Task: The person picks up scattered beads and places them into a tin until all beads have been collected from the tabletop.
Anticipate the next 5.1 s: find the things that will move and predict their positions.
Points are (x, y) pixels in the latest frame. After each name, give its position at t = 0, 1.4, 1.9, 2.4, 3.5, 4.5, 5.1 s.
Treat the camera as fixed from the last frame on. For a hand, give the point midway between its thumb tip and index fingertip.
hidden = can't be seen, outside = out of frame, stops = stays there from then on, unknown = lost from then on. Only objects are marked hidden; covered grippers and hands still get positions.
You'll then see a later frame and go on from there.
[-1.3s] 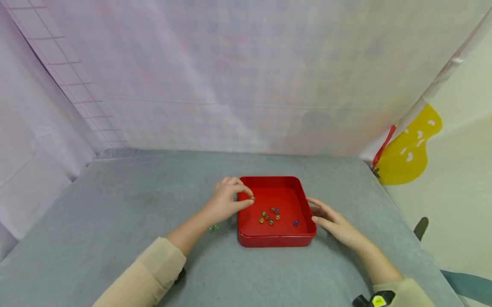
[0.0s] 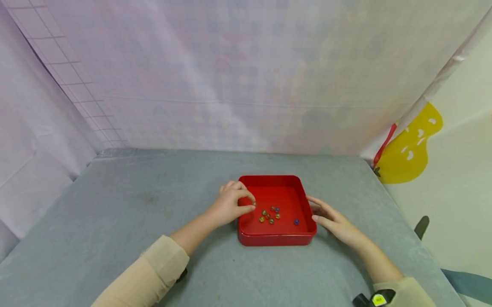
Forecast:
green glass bead: (254, 204) (270, 212) stops
left hand: (262, 204) (243, 194) (235, 201) (230, 206) stops

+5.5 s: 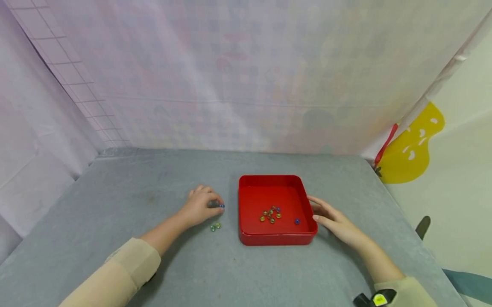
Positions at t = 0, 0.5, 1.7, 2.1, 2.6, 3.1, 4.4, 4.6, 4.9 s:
blue glass bead: (222, 206) (226, 203) (243, 196) (250, 196) (251, 198) (251, 199) (267, 208) stops
left hand: (231, 207) (234, 205) (252, 198) (258, 197) (260, 200) (259, 201) (255, 197) (252, 200) (248, 203)

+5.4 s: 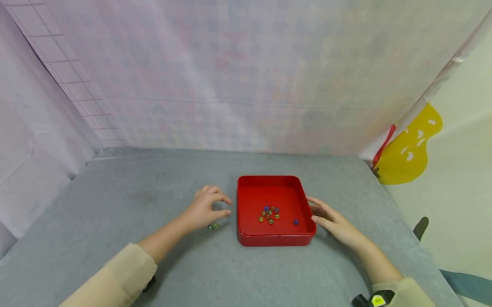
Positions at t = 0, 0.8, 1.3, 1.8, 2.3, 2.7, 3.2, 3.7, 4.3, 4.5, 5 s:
green glass bead: (211, 228) (211, 228) (211, 228) (211, 228) (211, 229) (211, 229) (210, 223) (214, 216) (227, 210) (232, 208) (241, 203)
left hand: (238, 208) (229, 216) (223, 220) (220, 224) (220, 228) (220, 229) (219, 223) (223, 217) (236, 211) (240, 210) (249, 204)

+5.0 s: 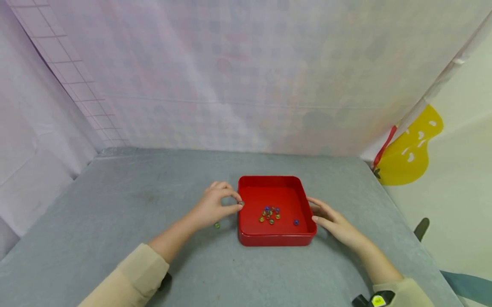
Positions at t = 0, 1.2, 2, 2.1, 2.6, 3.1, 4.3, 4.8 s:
green glass bead: (242, 203) (255, 199) (262, 215) stops
left hand: (249, 205) (262, 200) (260, 199) (260, 200) (254, 203) (247, 207) (229, 218) (227, 221)

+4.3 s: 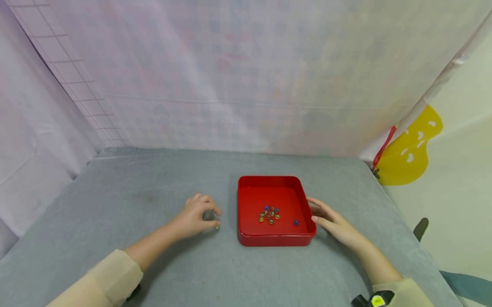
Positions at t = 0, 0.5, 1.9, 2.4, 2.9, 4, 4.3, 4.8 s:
yellow-green glass bead: (217, 227) hidden (218, 225) (217, 221) (220, 216) (241, 204) (246, 200) (251, 197)
left hand: (228, 218) (227, 221) (226, 225) (226, 221) (229, 217) (249, 205) (254, 201) (259, 199)

